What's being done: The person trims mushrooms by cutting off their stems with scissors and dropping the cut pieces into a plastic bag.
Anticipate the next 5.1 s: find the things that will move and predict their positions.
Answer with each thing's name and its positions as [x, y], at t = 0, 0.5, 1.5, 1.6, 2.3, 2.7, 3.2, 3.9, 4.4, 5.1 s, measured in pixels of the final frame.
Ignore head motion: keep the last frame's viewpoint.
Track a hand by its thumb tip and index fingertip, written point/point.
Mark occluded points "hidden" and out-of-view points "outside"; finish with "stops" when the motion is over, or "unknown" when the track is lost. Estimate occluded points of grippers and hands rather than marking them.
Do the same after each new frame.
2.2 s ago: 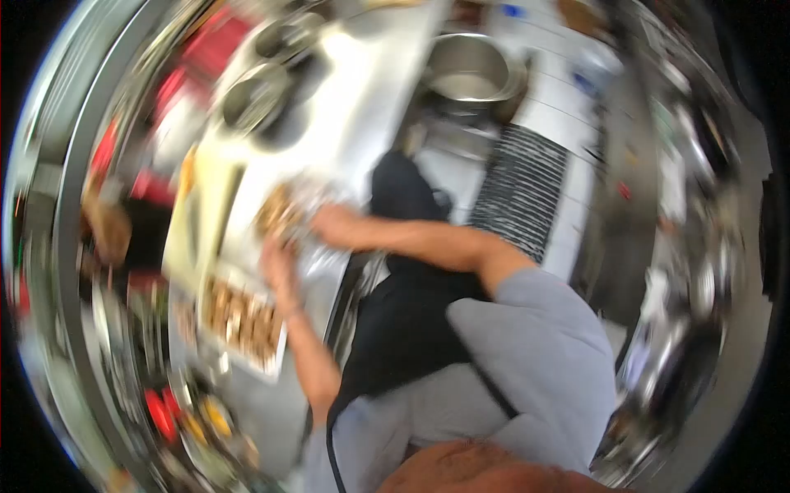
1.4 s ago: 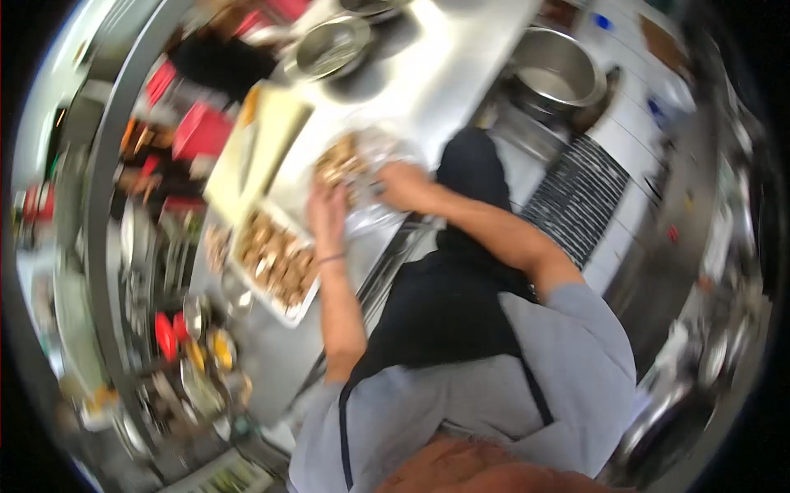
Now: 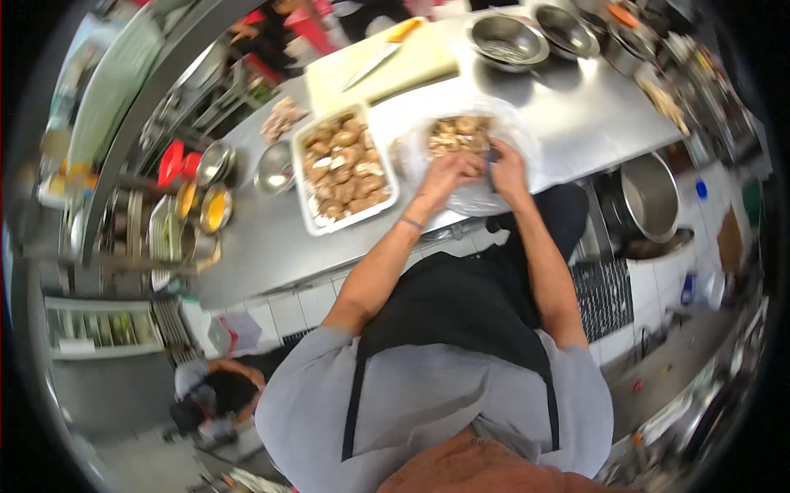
dark-handled scissors: [491, 155] [480, 163] [487, 147] [491, 134] [493, 147] [483, 161] [479, 170] [477, 162] [472, 161] [477, 144]
brown mushroom: [475, 160] [469, 173] [332, 204] [336, 188] hidden hidden hidden hidden hidden hidden
brown mushroom: hidden hidden hidden hidden [464, 127] [446, 141] [453, 150] [436, 148] [444, 140] [444, 148]
left hand: [466, 160]/[475, 157] [465, 166]/[475, 166] [350, 206]/[340, 205] [357, 192]/[349, 187] [471, 133]/[458, 126] [451, 151]/[440, 131] [456, 160]/[447, 140] [427, 128]/[441, 140] [434, 135]/[442, 130] [433, 137]/[442, 138]
right hand: [473, 157]/[486, 137] [469, 173]/[470, 152] [477, 155]/[487, 141] [481, 144]/[489, 131] [487, 152]/[494, 146] [490, 175]/[491, 160] [493, 181]/[487, 169] [485, 174]/[485, 156] [482, 176]/[482, 165] [465, 155]/[476, 141]

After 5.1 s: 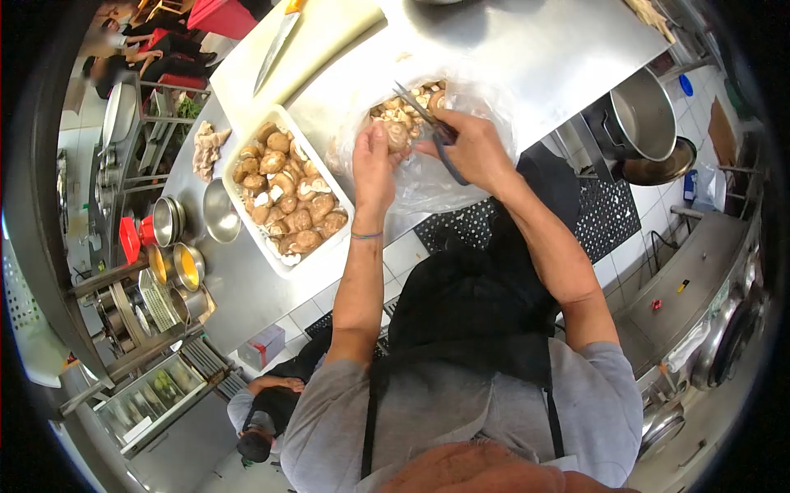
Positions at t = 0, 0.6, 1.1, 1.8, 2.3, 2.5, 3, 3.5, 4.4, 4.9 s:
dark-handled scissors: [436, 128] [438, 143] [441, 163] [437, 158] [447, 121] [451, 113] [449, 126] [458, 119] [533, 82] [499, 92]
clear plastic bag of mushroom pieces: [422, 138] [422, 138] [422, 138] [422, 138] [422, 138] [422, 138] [422, 138] [422, 138] [421, 92] [407, 123]
brown mushroom: [394, 137] [383, 132] [396, 135] [396, 131] [420, 141] [398, 137] [348, 159] hidden hidden hidden
left hand: [375, 129]/[388, 123] [359, 125]/[381, 120] [384, 117]/[380, 120] [384, 117]/[384, 121] [400, 129]/[410, 131] [389, 124]/[404, 122] [357, 163]/[345, 150] [299, 192]/[270, 179] [389, 118]/[393, 100] [485, 174]/[485, 140]
right hand: [423, 149]/[434, 123] [425, 145]/[438, 129] [421, 169]/[446, 178] [416, 167]/[440, 173] [422, 127]/[424, 117] [433, 124]/[434, 111] [425, 137]/[425, 125] [434, 130]/[437, 118] [514, 68]/[509, 67] [483, 98]/[470, 83]

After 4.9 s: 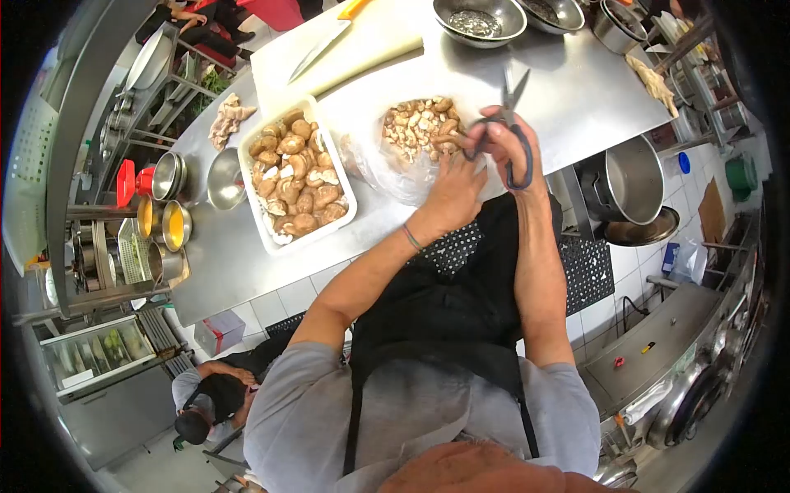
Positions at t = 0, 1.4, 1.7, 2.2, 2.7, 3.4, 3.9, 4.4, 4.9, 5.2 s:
dark-handled scissors: [506, 123] [448, 170] [442, 169] [445, 161] [444, 162] [436, 167] [440, 166] [434, 173] [440, 174] [442, 174]
brown mushroom: hidden [408, 151] [408, 149] [400, 128] [415, 136] [403, 144] [394, 134] [395, 128] [414, 135] [405, 135]
left hand: [478, 196]/[485, 167] [409, 132]/[411, 138] [406, 132]/[410, 142] [390, 126]/[394, 118] [405, 137]/[411, 127] [405, 140]/[402, 129] [385, 135]/[392, 125] [386, 121]/[387, 125] [403, 128]/[405, 130] [396, 123]/[404, 124]
right hand: [492, 125]/[484, 112] [463, 181]/[458, 168] [461, 180]/[456, 171] [445, 175]/[452, 158] [452, 176]/[453, 163] [432, 177]/[443, 165] [422, 173]/[427, 176] [414, 177]/[428, 187] [418, 179]/[437, 188] [422, 180]/[439, 188]

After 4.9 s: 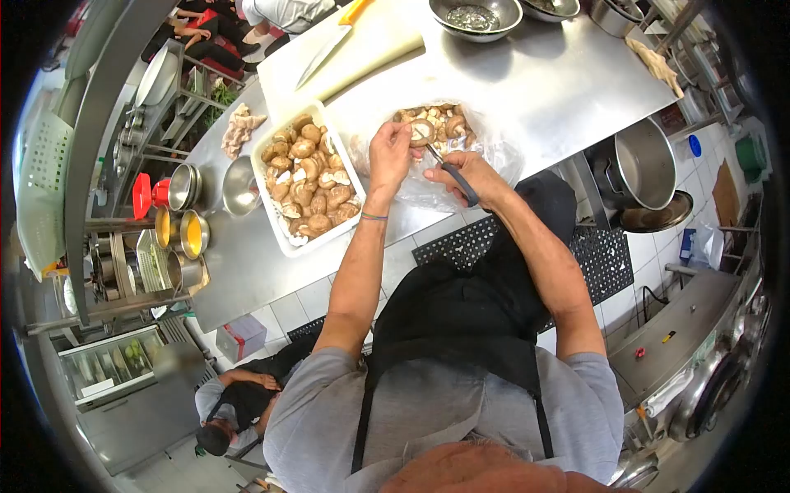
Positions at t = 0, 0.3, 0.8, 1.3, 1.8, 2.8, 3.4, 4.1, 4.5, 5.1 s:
dark-handled scissors: [447, 168] [449, 167] [466, 162] [464, 159] [462, 149] [467, 148] [472, 149] [492, 131] [475, 150] [458, 162]
brown mushroom: [420, 132] [411, 132] [378, 129] hidden hidden hidden hidden hidden hidden hidden
brown mushroom: hidden hidden hidden hidden hidden hidden hidden hidden [421, 123] [416, 141]
left hand: [409, 125]/[411, 127] [401, 121]/[410, 121] [388, 124]/[388, 120] [290, 141]/[283, 132] [194, 316]/[220, 322] [180, 366]/[212, 371] [201, 391]/[253, 391] [457, 122]/[450, 120] [411, 117]/[417, 115] [414, 130]/[419, 133]
right hand: [426, 174]/[445, 182] [430, 175]/[447, 182] [449, 167]/[467, 164] [450, 164]/[468, 159] [450, 159]/[465, 150] [451, 158]/[468, 154] [453, 153]/[468, 143] [477, 134]/[492, 135] [464, 158]/[476, 145] [461, 172]/[464, 159]

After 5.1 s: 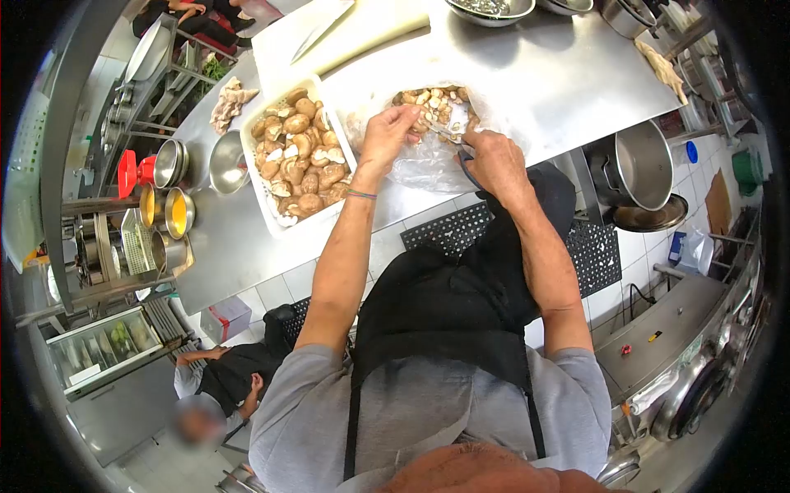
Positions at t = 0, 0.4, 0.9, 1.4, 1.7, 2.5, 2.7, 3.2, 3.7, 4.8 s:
dark-handled scissors: [460, 145] [458, 148] [466, 141] [456, 142] [454, 142] [460, 123] [458, 122] [452, 141] [456, 139] [464, 116]
brown mushroom: [417, 121] [418, 124] [411, 111] [422, 117] [422, 119] [436, 140] [435, 139] [420, 118] [421, 114] [426, 123]
left hand: [416, 108]/[420, 112] [417, 112]/[421, 117] [401, 104]/[412, 98] [411, 107]/[415, 102] [410, 109]/[416, 104] [426, 112]/[440, 126] [429, 119]/[439, 133] [409, 120]/[413, 105] [420, 122]/[415, 102] [415, 119]/[421, 109]
right hand: [463, 156]/[467, 142] [465, 158]/[465, 148] [462, 153]/[471, 140] [462, 158]/[466, 148] [464, 157]/[461, 148] [441, 134]/[449, 116] [445, 133]/[451, 115] [461, 155]/[459, 141] [471, 154]/[467, 144] [449, 127]/[459, 107]

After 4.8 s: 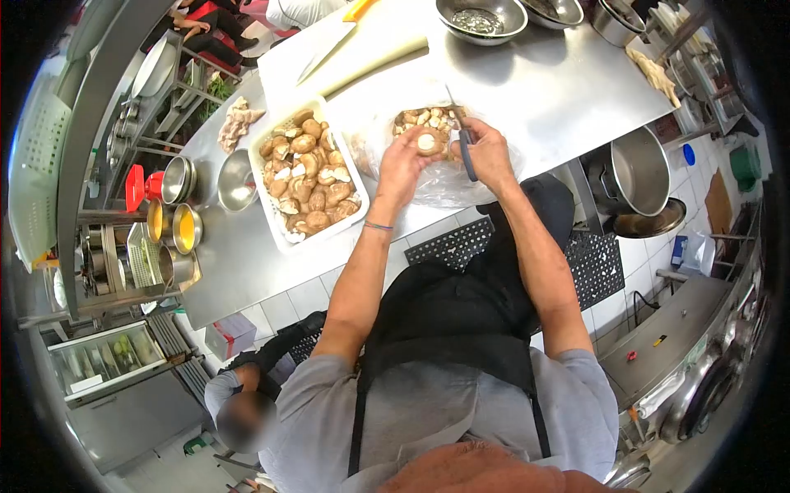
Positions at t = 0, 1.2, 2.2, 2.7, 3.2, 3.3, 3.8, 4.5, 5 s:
dark-handled scissors: [463, 134] [459, 160] [473, 131] [485, 134] [501, 125] [510, 122] [514, 117] [468, 158] [457, 156]
brown mushroom: [427, 142] [429, 126] [414, 140] [373, 153] hidden hidden hidden hidden hidden
left hand: [417, 138]/[423, 128] [420, 124]/[425, 128] [413, 131]/[423, 128] [386, 157]/[378, 137] [350, 170]/[325, 144] [362, 157]/[344, 135] [476, 142]/[472, 136] [408, 128]/[415, 127] [414, 133]/[412, 124]
right hand: [449, 145]/[458, 125] [435, 149]/[454, 171] [457, 145]/[456, 128] [461, 141]/[467, 130] [481, 126]/[483, 121] [491, 121]/[492, 118] [494, 117]/[495, 115] [465, 171]/[469, 149] [466, 171]/[468, 158]

